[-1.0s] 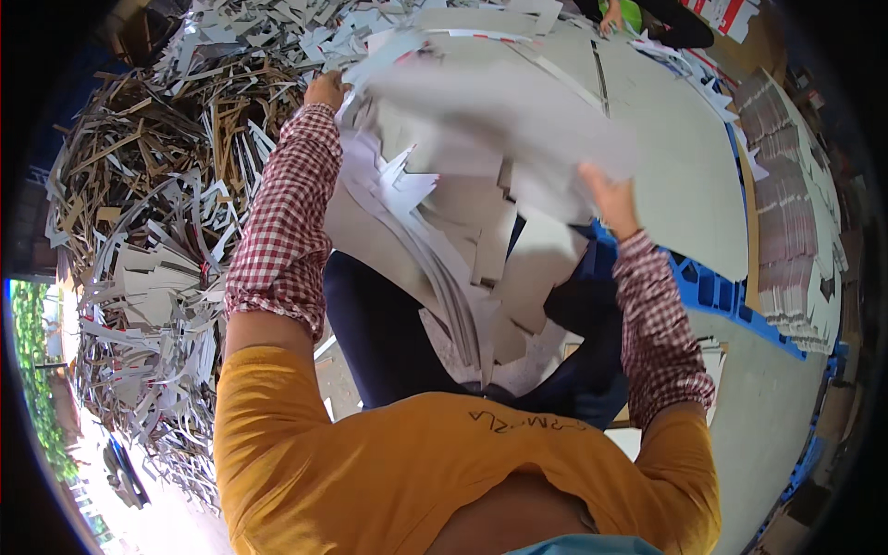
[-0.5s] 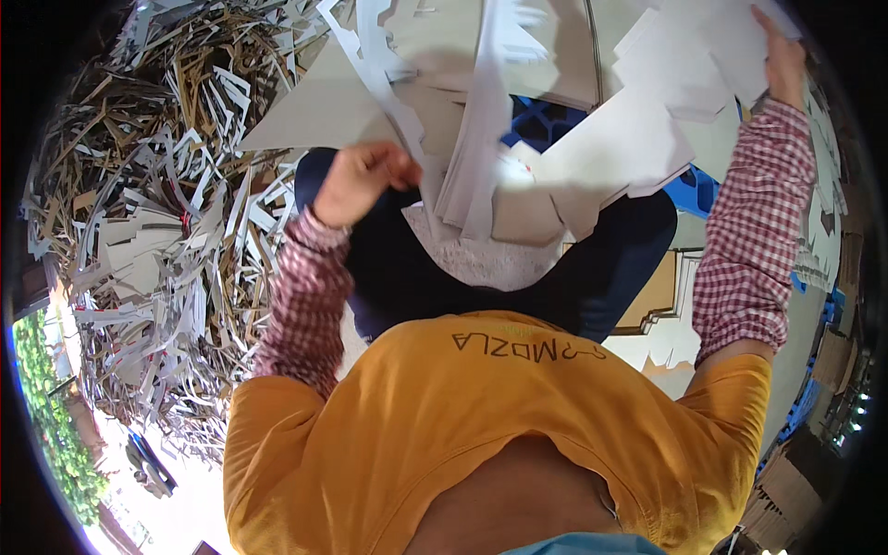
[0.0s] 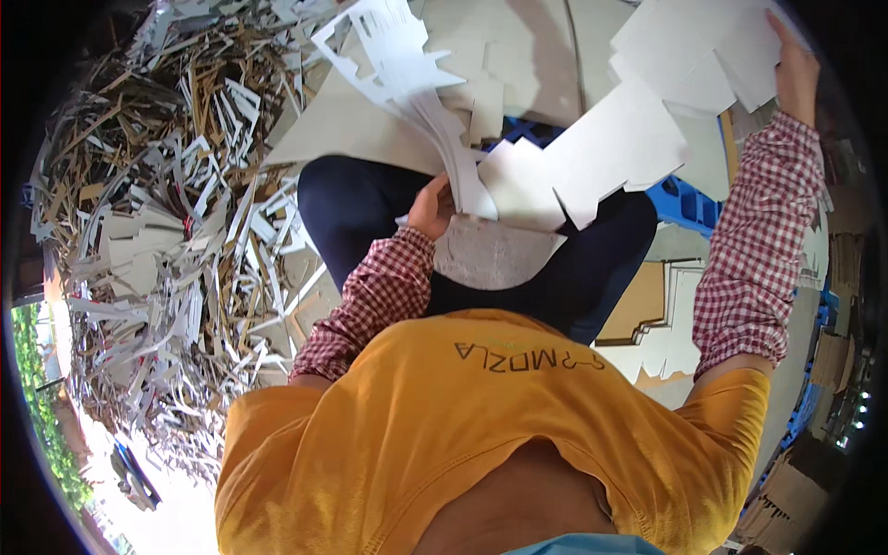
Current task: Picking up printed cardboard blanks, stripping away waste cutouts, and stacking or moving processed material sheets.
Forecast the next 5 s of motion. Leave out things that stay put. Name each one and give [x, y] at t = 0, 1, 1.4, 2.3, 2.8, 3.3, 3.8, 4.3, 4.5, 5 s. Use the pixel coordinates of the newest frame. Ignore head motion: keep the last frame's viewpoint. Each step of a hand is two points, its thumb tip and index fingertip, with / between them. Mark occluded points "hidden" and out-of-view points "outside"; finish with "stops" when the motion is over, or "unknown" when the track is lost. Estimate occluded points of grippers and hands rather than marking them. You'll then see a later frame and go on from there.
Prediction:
white die-cut cardboard blanks: [641, 111] [710, 114] [709, 67] [732, 275] [623, 355] [679, 333] stops
printed die-cut cardboard blanks: [347, 125] [347, 125] [347, 125] [347, 125] [347, 125] [348, 117] [363, 73] [450, 60] [450, 57] [418, 92]
bunch of cardboard waste strips: [416, 90] [447, 77] [462, 77] [462, 77] [462, 77] [462, 77] [462, 77] [476, 23] [477, 39] [468, 84]
left hand: [442, 174]/[457, 173] [467, 195]/[472, 187] [527, 35]/[532, 31] unknown

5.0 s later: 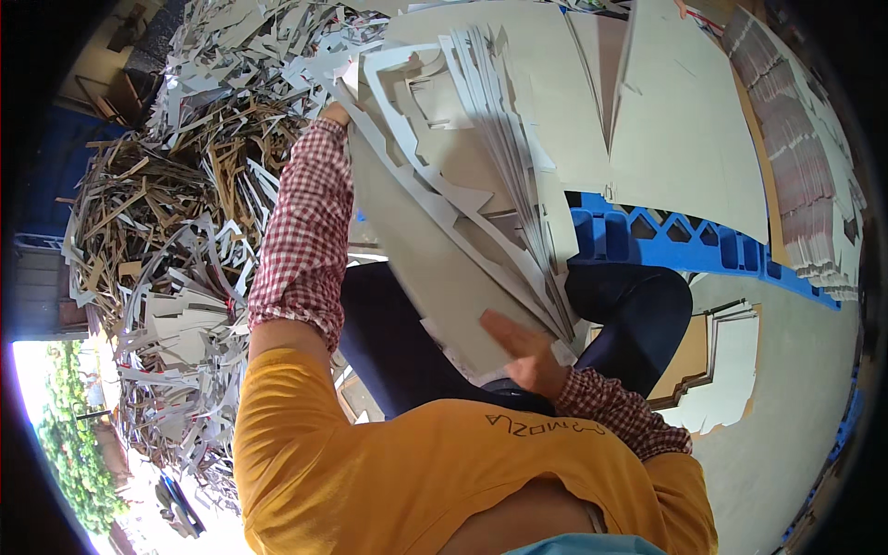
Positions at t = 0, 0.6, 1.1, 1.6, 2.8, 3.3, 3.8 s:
printed die-cut cardboard blanks: [423, 250] [408, 226] [384, 243] [559, 547] outside [568, 434] [477, 542]
bunch of cardboard waste strips: [493, 166] [522, 165] [569, 132] [612, 282] [339, 177] [337, 210] [353, 188]
left hand: [364, 93]/[364, 95] [368, 107]/[368, 94] [329, 163]/[325, 166] [338, 317]/[349, 250] [171, 237]/[179, 241] [380, 210]/[396, 210] [426, 110]/[432, 101]
right hand: [505, 348]/[493, 319] [404, 77]/[413, 56] [481, 54]/[470, 68] outside [801, 85]/[791, 88] [785, 58]/[779, 64] unknown

